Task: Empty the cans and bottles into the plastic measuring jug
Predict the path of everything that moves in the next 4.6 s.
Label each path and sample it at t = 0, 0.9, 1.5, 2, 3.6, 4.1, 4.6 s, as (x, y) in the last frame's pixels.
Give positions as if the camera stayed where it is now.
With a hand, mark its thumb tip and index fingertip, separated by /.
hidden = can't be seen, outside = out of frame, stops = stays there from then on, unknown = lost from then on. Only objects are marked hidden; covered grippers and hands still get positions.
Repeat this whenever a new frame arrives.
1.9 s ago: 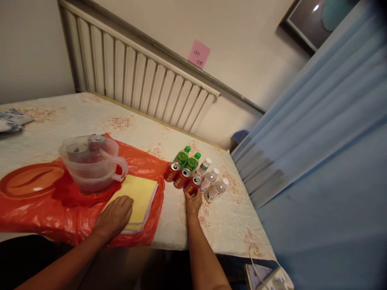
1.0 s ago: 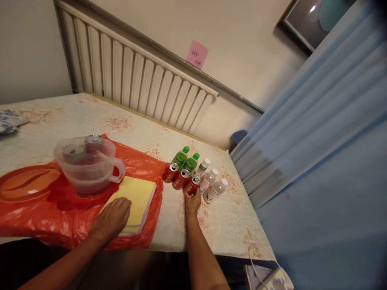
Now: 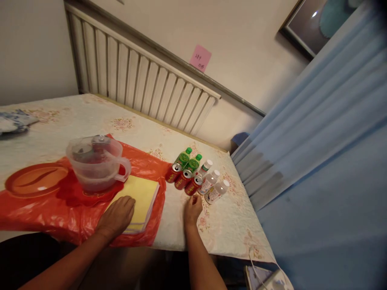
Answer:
right hand: (193, 197)/(192, 196) (178, 196)/(177, 187) (181, 184)/(177, 179) (185, 175)/(185, 168) (188, 191)/(194, 189) unknown

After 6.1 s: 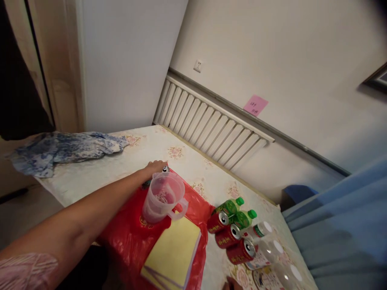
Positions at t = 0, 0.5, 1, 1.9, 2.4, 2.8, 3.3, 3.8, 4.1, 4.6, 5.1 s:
red can with black top band: (163, 171) (167, 166) (152, 152) outside outside outside outside outside outside outside outside
left hand: (167, 177)/(167, 167) (169, 169)/(169, 161) (155, 149)/(149, 134) outside/(185, 257) outside/(194, 286) outside outside outside outside outside outside

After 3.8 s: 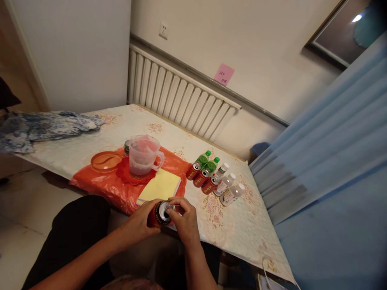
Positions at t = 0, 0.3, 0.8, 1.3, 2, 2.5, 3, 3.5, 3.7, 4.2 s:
red can with black top band: (160, 214) (160, 215) (160, 218) (159, 219) (160, 200) (168, 189) (161, 190) (154, 192) (152, 192) (148, 182)
clear plastic measuring jug: (143, 155) (143, 155) (143, 155) (143, 155) (143, 155) (143, 155) (143, 155) (142, 155) (139, 154) (155, 137)
left hand: (155, 227)/(164, 204) (155, 228)/(164, 204) (154, 232)/(163, 205) (153, 233)/(164, 207) (154, 210)/(164, 192) (163, 194)/(173, 183) (153, 198)/(167, 186) (143, 203)/(160, 190) (141, 202)/(158, 189) (137, 193)/(154, 179)
right hand: (170, 211)/(168, 206) (170, 212)/(169, 209) (170, 212)/(169, 209) (172, 209)/(171, 206) (176, 201)/(173, 204) (173, 203)/(172, 205) (175, 197)/(173, 199) (160, 157)/(157, 162) (155, 150)/(158, 159) (173, 128)/(179, 138)

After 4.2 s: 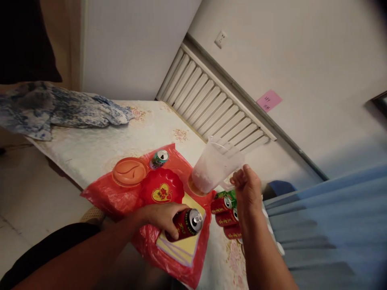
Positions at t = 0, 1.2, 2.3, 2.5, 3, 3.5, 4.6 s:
red can with black top band: (187, 223) (180, 188) stops
clear plastic measuring jug: (213, 167) (219, 209) (218, 203) stops
left hand: (174, 241)/(193, 217) (177, 199)/(185, 181) (177, 199)/(183, 183) stops
right hand: (244, 165)/(247, 180) (235, 190)/(235, 191) (226, 183)/(226, 182) stops

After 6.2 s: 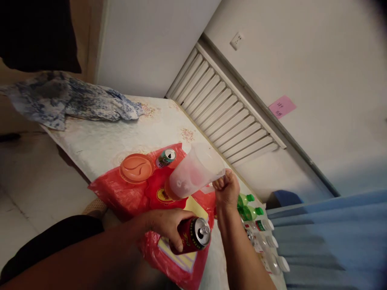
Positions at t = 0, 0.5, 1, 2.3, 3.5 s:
red can with black top band: (192, 234) (195, 234) (204, 227) (249, 258) (249, 253)
clear plastic measuring jug: (191, 172) (184, 178) (187, 174) stops
left hand: (179, 259)/(200, 229) (183, 256)/(200, 228) (197, 241)/(210, 220) (207, 245)/(210, 231) (203, 245)/(207, 233)
right hand: (226, 170)/(228, 180) (215, 183)/(208, 183) (207, 240)/(212, 221) (248, 258)/(256, 257) (242, 255)/(250, 259)

